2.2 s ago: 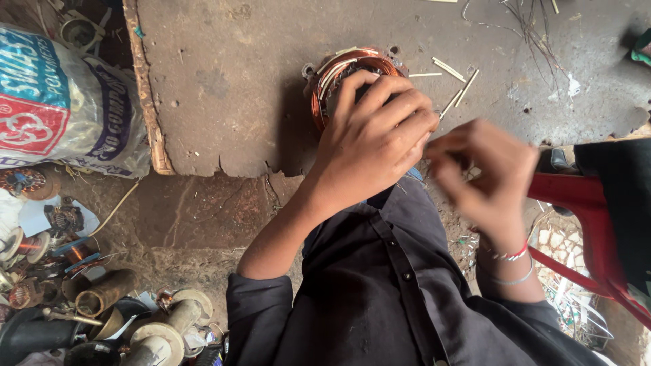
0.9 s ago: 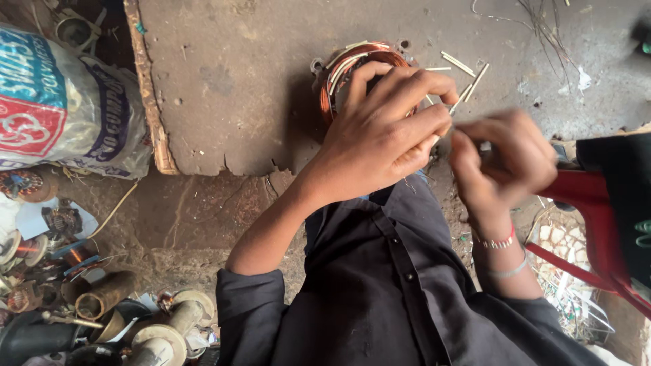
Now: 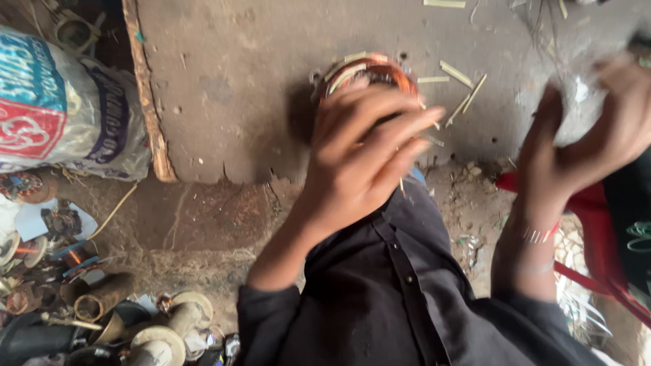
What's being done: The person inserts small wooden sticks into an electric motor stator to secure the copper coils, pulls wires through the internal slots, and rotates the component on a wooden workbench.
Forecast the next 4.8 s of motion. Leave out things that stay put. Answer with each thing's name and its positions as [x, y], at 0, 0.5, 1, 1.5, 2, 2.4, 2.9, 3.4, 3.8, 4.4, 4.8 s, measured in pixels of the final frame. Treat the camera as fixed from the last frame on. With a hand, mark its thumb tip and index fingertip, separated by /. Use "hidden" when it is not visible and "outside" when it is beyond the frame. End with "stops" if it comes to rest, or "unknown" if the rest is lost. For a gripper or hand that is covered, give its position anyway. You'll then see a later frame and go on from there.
small cream stick: [433, 79] [433, 79] [433, 79] [433, 79] [507, 56] [480, 113] [473, 111] [468, 110] [461, 111] [429, 118] [391, 135]
left hand: [419, 141]/[424, 115] [388, 122]/[391, 106] [396, 119]/[396, 105] [418, 132]/[419, 116] [422, 121]/[418, 115] [428, 118]/[426, 113] [429, 119]/[430, 110] [406, 123]/[421, 102] [384, 120]/[407, 97] [387, 118]/[408, 94] [375, 129]/[379, 113]
right hand: [546, 91]/[568, 77] [438, 132]/[444, 139] [461, 122]/[448, 141] [474, 97]/[476, 96] [495, 65]/[505, 57] [477, 118]/[473, 116] [484, 99]/[477, 100] [461, 110]/[461, 106] [452, 112]/[462, 113] [416, 116]/[426, 119] [401, 120]/[398, 107]

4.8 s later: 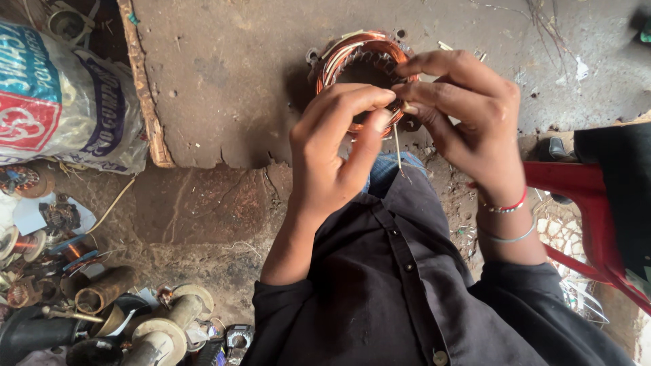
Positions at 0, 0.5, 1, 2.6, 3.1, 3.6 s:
copper-wound stator with cream sticks: [366, 81] [363, 87] [360, 86] [633, 110] hidden hidden
small cream stick: [399, 113] [386, 119] [382, 124] hidden hidden hidden
left hand: [380, 112]/[384, 95] [372, 119]/[369, 107] [363, 127]/[374, 110] [303, 114]/[304, 86] [320, 118]/[327, 101] [323, 109]/[330, 96]
right hand: [406, 104]/[404, 90] [407, 119]/[395, 107] [410, 125]/[400, 116] [575, 203]/[604, 157] unknown

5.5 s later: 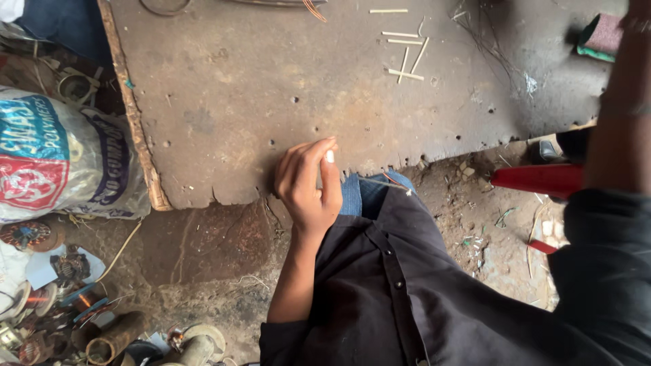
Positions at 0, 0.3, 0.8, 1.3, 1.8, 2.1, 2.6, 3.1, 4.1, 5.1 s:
copper-wound stator with loose wire leads: hidden hidden [437, 48] [324, 116] [324, 116] [324, 116] [324, 116] [324, 116] [324, 116] [313, 123]
left hand: [327, 153]/[331, 141] [337, 146]/[338, 130] [306, 154]/[306, 142] [303, 182]/[294, 173] [321, 178]/[313, 169] [346, 179]/[330, 170] [358, 180]/[352, 169] [403, 226]/[404, 212] [105, 271]/[140, 236] [329, 175]/[262, 143]
right hand: [541, 11]/[546, 16] [518, 37]/[521, 28] [446, 134]/[438, 110] [357, 164]/[367, 118] [338, 174]/[346, 168] [364, 171]/[372, 176] [389, 244]/[406, 245] [449, 337]/[469, 318] [409, 182]/[412, 158] [402, 163]/[398, 150]

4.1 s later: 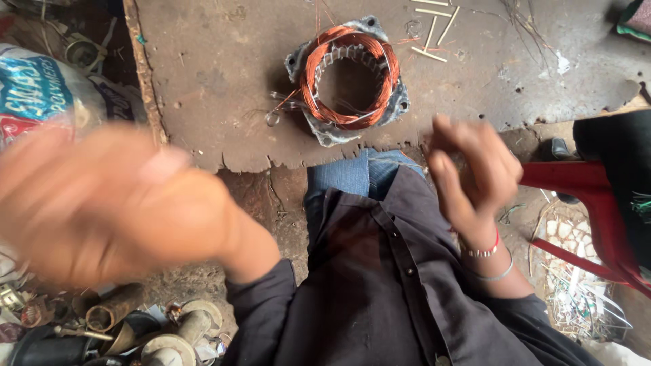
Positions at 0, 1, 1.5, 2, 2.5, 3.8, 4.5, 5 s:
left hand: [113, 197]/[151, 169] [349, 138]/[281, 97] [349, 147]/[300, 137] [402, 149]/[410, 130] [423, 180]/[424, 167] [278, 120]/[269, 110] [406, 144]/[430, 123] [255, 319]/[276, 295]
right hand: [437, 148]/[443, 123] [429, 131]/[425, 116] [394, 148]/[403, 140] [436, 169]/[455, 172] [518, 271]/[528, 253] [409, 153]/[410, 140] [482, 242]/[477, 236] [430, 143]/[440, 102]

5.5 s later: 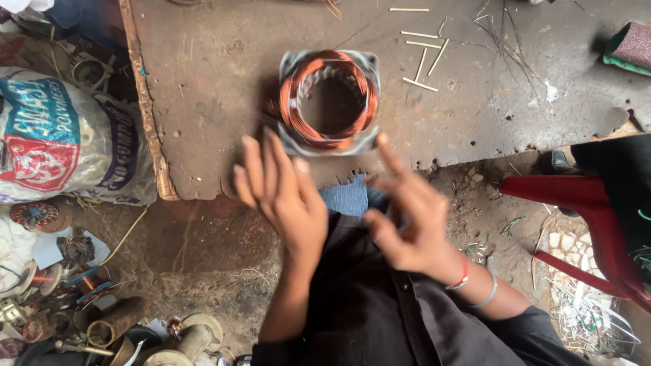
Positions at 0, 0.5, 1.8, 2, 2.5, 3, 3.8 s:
copper-wound stator with loose wire leads: [329, 102] [327, 95] [314, 97] [314, 97] [326, 107] [322, 99] [322, 99]
left hand: [300, 163]/[275, 136] [276, 136]/[262, 118] [84, 189]/[88, 171] [36, 245]/[26, 222] [375, 136]/[303, 47] [42, 284]/[48, 247] [337, 150]/[327, 144]
right hand: [371, 212]/[371, 181] [404, 150]/[405, 149] [405, 166]/[422, 139] [351, 151]/[382, 57] [315, 40]/[298, 41] [412, 105]/[408, 90] [384, 121]/[391, 123]

